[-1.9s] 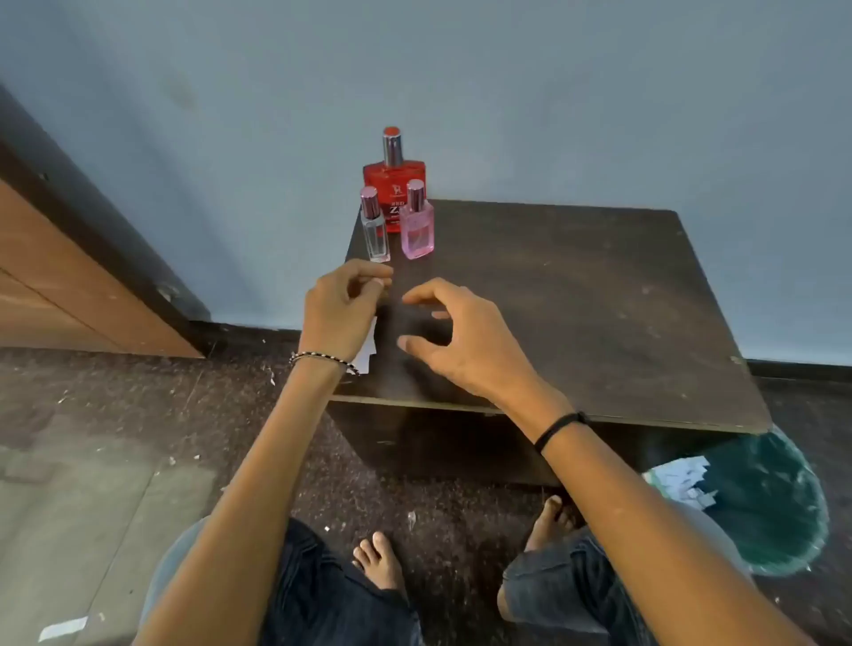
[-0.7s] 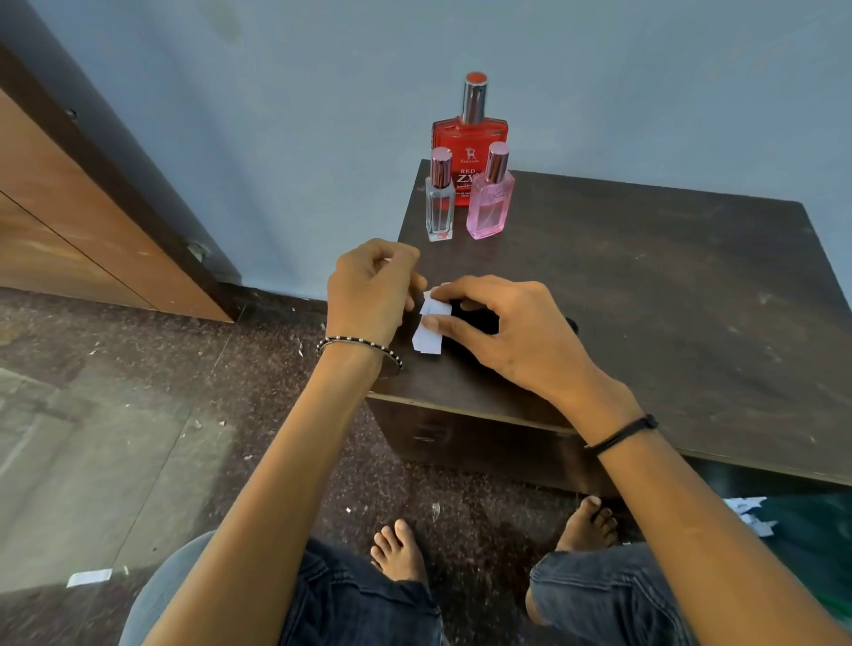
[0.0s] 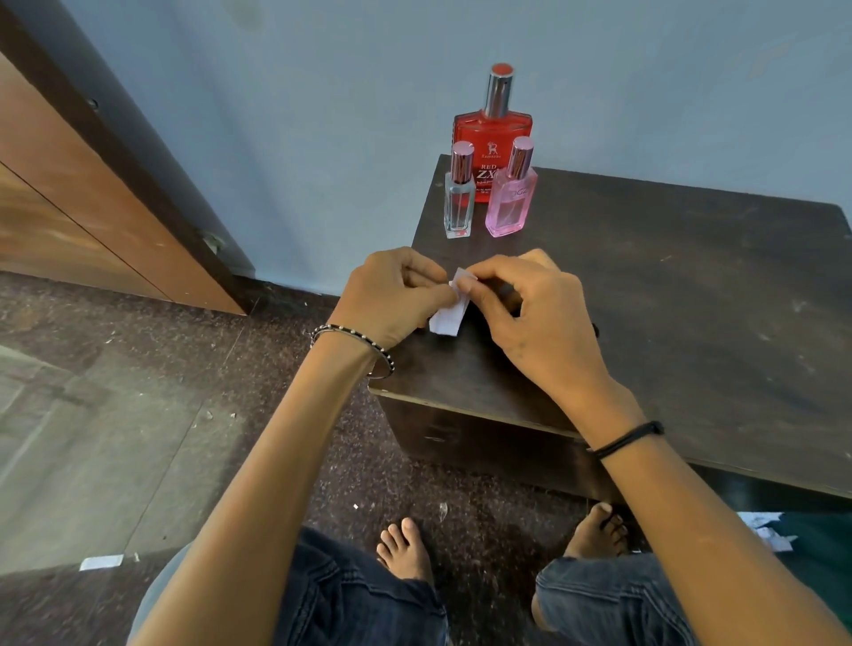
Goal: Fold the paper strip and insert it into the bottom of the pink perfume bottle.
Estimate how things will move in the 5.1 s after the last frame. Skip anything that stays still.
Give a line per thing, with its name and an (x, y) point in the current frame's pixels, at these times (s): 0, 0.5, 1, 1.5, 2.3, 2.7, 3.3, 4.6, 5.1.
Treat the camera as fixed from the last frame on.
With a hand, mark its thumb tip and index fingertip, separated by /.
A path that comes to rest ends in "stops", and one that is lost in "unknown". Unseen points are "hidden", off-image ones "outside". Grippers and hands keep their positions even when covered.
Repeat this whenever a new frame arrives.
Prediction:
pink perfume bottle: (510, 202) (510, 202) (510, 202) (510, 202) (589, 235) (634, 267) (670, 267) (660, 272) (647, 276)
metallic pink cap of the pink bottle: (520, 156) (520, 156) (520, 156) (520, 156) (588, 177) (630, 207) (601, 211) (613, 217) (609, 214)
white paper strip: (458, 288) (470, 277) (488, 261) (505, 253) (524, 271) (599, 234) (588, 231) (617, 239) (617, 245)
left hand: (452, 293)/(441, 284) (460, 307)/(453, 301) (462, 270)/(464, 283) (499, 246)/(507, 248) (515, 250)/(534, 241) (616, 174)/(620, 225) (605, 183)/(618, 201) (617, 194)/(633, 218) (606, 197)/(625, 226)
right hand: (468, 281)/(464, 276) (475, 270)/(472, 269) (498, 251)/(495, 250) (540, 254)/(524, 233) (551, 236)/(589, 221) (593, 267)/(613, 244) (623, 260)/(636, 246) (621, 250)/(635, 203) (604, 265)/(626, 213)

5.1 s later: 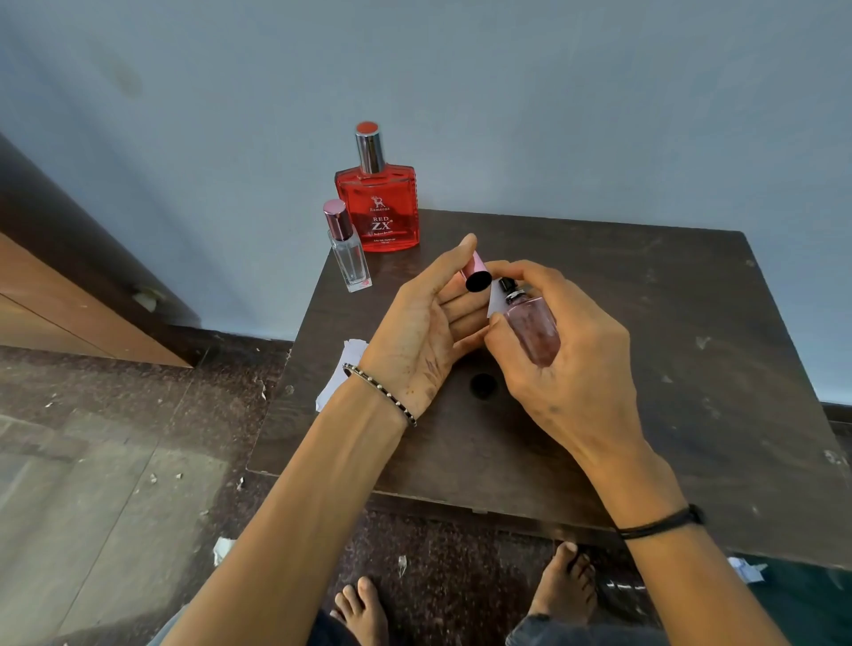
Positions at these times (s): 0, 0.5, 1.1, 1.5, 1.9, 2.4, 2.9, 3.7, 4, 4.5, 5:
pink perfume bottle: (532, 329) (530, 330) (532, 327) (570, 302) (563, 337) (524, 332) (518, 312) (552, 292) (565, 276) (536, 218) (513, 236)
metallic pink cap of the pink bottle: (475, 272) (476, 274) (474, 273) (473, 271) (471, 259) (488, 267) (497, 257) (541, 227) (561, 213) (542, 161) (521, 189)
white paper strip: (495, 300) (494, 301) (495, 298) (498, 283) (488, 270) (504, 268) (511, 256) (490, 272) (493, 270) (504, 276) (505, 280)
left hand: (480, 251)/(498, 280) (479, 250)/(500, 278) (475, 250)/(500, 275) (474, 245)/(502, 263) (465, 234)/(488, 247) (481, 240)/(503, 251) (495, 239)/(516, 255) (475, 272)/(493, 247) (485, 275)/(478, 245) (502, 277)/(472, 254) (501, 277)/(472, 249)
right hand: (488, 319)/(505, 264) (489, 319)/(503, 269) (488, 313)/(503, 263) (527, 312)/(571, 264) (549, 289)/(538, 293) (518, 301)/(511, 308) (526, 288)/(534, 282) (560, 281)/(564, 255) (572, 273)/(577, 245) (536, 209)/(552, 190) (511, 237)/(530, 214)

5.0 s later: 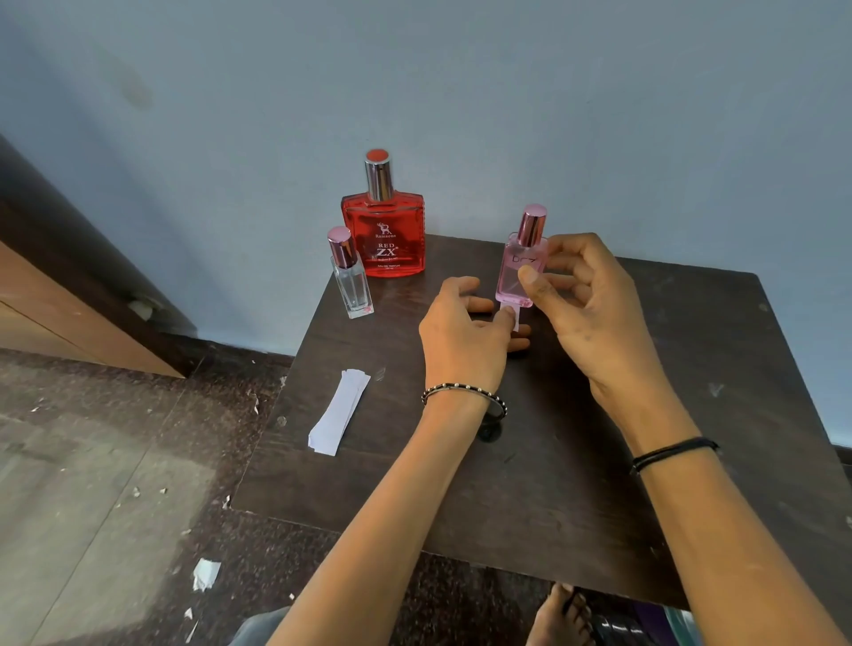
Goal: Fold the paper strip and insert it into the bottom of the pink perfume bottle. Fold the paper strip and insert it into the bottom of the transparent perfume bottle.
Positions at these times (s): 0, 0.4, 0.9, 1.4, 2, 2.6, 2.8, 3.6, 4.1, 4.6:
white paper strip: hidden hidden hidden hidden (341, 407) (367, 377) (373, 377) (389, 350) (368, 333) (360, 340)
stack of white paper strips: (338, 412) (338, 412) (338, 412) (338, 412) (338, 412) (377, 406) (375, 413) (362, 417) (376, 415) (376, 415)
left hand: (506, 310)/(476, 279) (486, 303)/(479, 280) (448, 303)/(465, 294) (373, 331)/(382, 335) (334, 332)/(346, 344) (345, 340)/(349, 346) (377, 385)/(362, 365) (370, 404)/(354, 387) (359, 307)/(376, 355) (352, 302)/(367, 316)
right hand: (519, 271)/(538, 248) (519, 278)/(539, 242) (540, 325)/(567, 282) (381, 392)/(392, 357) (339, 419)/(344, 386) (378, 375)/(372, 352) (375, 375)/(373, 345) (405, 343)/(411, 321) (370, 337)/(374, 319) (377, 344)/(375, 321)

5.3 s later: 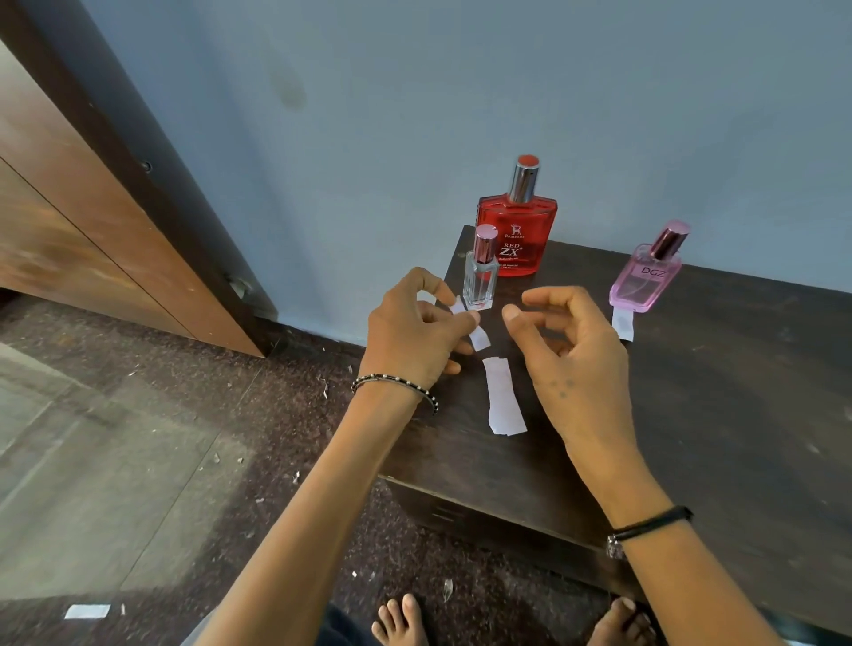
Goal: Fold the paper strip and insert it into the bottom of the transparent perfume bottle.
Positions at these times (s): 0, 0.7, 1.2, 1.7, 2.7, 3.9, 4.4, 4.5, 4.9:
transparent perfume bottle: (479, 281) (489, 282) (534, 315) (631, 335) (675, 336) (684, 335) (677, 350) (660, 342) (657, 343)
metallic pink cap of the transparent bottle: (485, 242) (504, 241) (530, 256) (557, 242) (585, 256) (584, 257) (604, 268) (607, 270) (610, 279)
white paper strip: (470, 326) (490, 310) (507, 297) (567, 282) (589, 296) (600, 294) (618, 302) (621, 305) (623, 311)
left hand: (476, 311)/(452, 303) (445, 310)/(457, 308) (511, 243)/(518, 274) (569, 238)/(572, 255) (592, 253)/(588, 268) (589, 256)/(587, 267) (606, 262)/(624, 275) (613, 264)/(625, 280) (616, 273)/(632, 294)
right hand: (512, 303)/(528, 292) (475, 282)/(491, 274) (527, 306)/(523, 319) (622, 303)/(592, 303) (673, 299)/(639, 280) (694, 289)/(650, 278) (669, 301)/(649, 263) (653, 307)/(643, 273) (618, 321)/(625, 284)

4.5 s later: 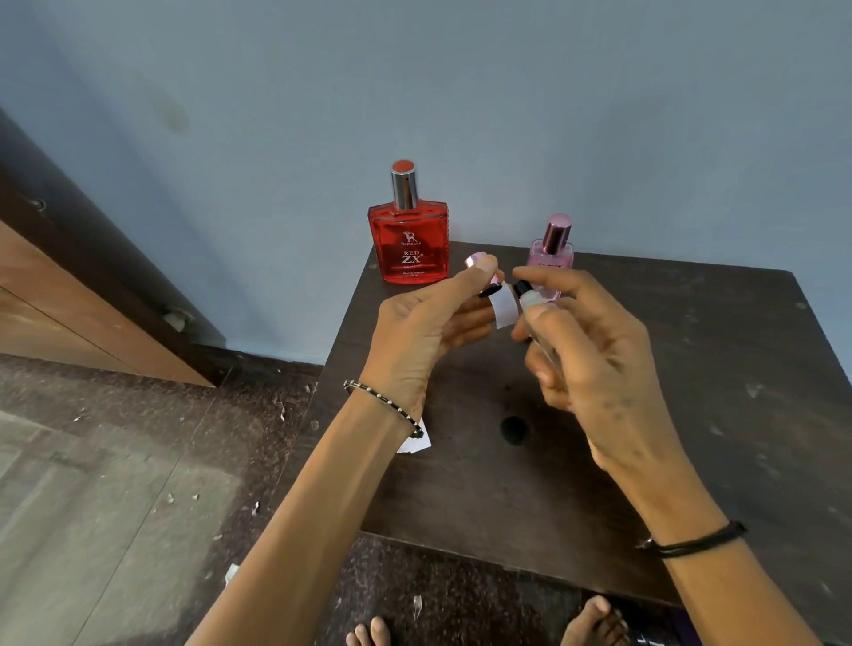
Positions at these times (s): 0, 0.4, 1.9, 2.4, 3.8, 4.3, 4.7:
transparent perfume bottle: (546, 340) (545, 341) (572, 332) (515, 346) (554, 334) (694, 315) (704, 309)
metallic pink cap of the transparent bottle: (483, 272) (485, 281) (468, 277) (461, 273) (540, 268) (704, 237) (728, 236)
white paper strip: (505, 305) (505, 312) (496, 307) (488, 312) (560, 291) (589, 309) (632, 329)
left hand: (490, 265)/(506, 280) (493, 273)/(512, 294) (474, 268)/(489, 284) (469, 264)/(488, 281) (534, 265)/(557, 285) (569, 295)/(580, 289) (620, 337)/(623, 303)
right hand: (533, 304)/(520, 271) (501, 323)/(509, 283) (526, 337)/(561, 307) (510, 323)/(519, 290) (564, 321)/(547, 321) (727, 295)/(699, 299) (731, 287)/(714, 290)

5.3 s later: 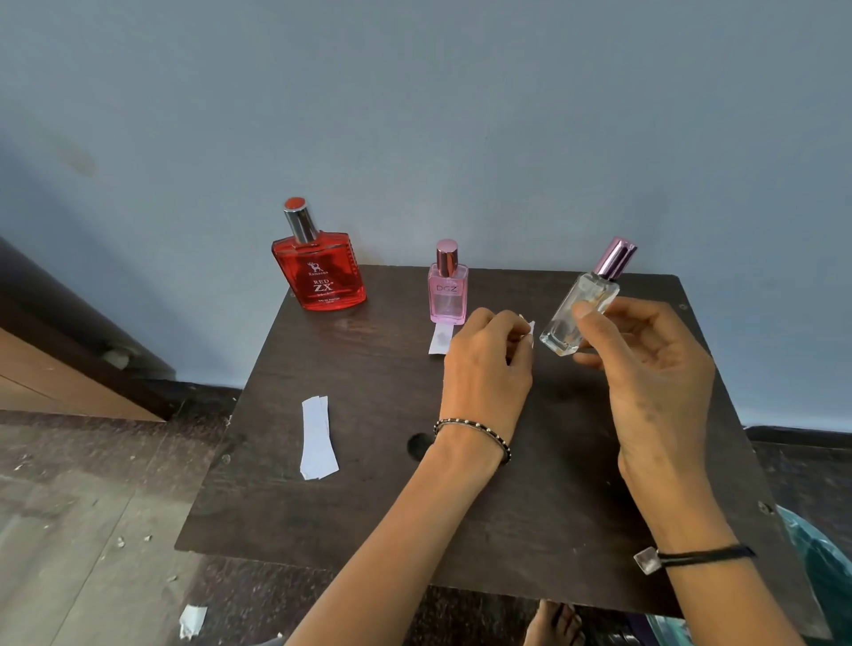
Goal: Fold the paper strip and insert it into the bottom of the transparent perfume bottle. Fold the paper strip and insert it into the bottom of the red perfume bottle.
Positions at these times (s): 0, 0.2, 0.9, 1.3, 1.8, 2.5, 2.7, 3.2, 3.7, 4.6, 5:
transparent perfume bottle: (578, 314) (577, 314) (573, 310) (543, 295) (511, 288) stops
metallic pink cap of the transparent bottle: (614, 258) (613, 257) (608, 255) (578, 262) (523, 253) stops
white paper strip: (528, 330) (528, 328) (509, 356) (509, 329) (511, 334) (515, 339) (508, 336) stops
white paper strip: hidden hidden hidden hidden hidden hidden hidden hidden (302, 437) (334, 414) (326, 404)
left hand: (527, 334)/(525, 327) (527, 324)/(519, 328) (511, 377)/(505, 363) (518, 350)/(504, 322) (510, 345)/(498, 317) (505, 345)/(498, 319) (491, 345)/(485, 355) (349, 363)/(353, 360) (269, 364)/(288, 362) (300, 391)/(323, 377) (316, 405)/(328, 380)
right hand: (590, 300)/(604, 292) (589, 300)/(604, 291) (588, 297)/(599, 294) (549, 298)/(568, 285) (502, 286)/(526, 279) (500, 307)/(548, 293) (504, 327)/(536, 316) (355, 423)/(365, 386) (293, 475)/(300, 397) (322, 424)/(313, 393) (303, 408)/(310, 395)

